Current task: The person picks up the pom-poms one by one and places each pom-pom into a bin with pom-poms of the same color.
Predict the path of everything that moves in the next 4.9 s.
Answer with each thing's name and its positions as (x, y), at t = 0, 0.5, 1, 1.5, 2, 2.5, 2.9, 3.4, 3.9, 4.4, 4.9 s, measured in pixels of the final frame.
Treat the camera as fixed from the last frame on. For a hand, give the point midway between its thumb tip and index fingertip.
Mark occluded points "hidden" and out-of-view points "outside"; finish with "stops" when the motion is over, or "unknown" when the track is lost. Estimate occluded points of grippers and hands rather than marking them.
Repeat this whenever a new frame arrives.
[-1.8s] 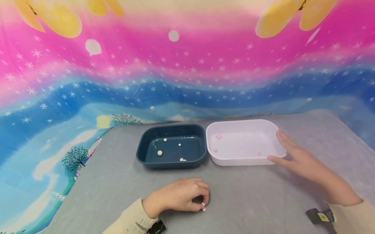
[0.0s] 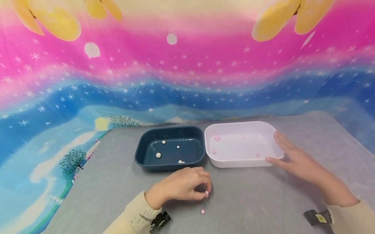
small pink pom-pom: (207, 193) (211, 187) (215, 177) (218, 166) (218, 157) (218, 152) stops
left hand: (209, 194) (213, 188) (218, 179) (220, 168) (221, 158) (220, 154) (221, 153) (220, 151) (220, 149) (218, 148) (215, 153)

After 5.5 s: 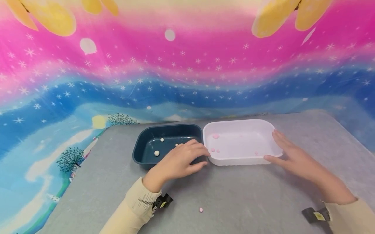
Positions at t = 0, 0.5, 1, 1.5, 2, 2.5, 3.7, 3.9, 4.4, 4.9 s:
small pink pom-pom: (201, 209) (201, 209) (201, 209) (201, 209) (201, 209) (201, 209) (201, 207) (202, 203) (201, 195) (204, 190)
left hand: (211, 161) (208, 178) (204, 187) (205, 198) (206, 208) (206, 211) (204, 211) (204, 206) (203, 198) (206, 193)

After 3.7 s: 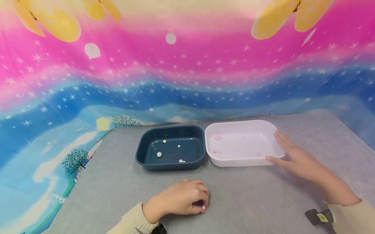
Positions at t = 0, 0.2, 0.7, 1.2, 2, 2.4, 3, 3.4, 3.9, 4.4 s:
small pink pom-pom: (203, 207) (204, 203) (203, 196) (205, 191) (214, 182) (218, 174) (219, 166) (217, 157) (217, 147) hidden
left hand: (206, 212) (205, 207) (205, 199) (207, 194) (217, 184) (220, 176) (221, 168) (219, 159) (219, 149) (218, 149)

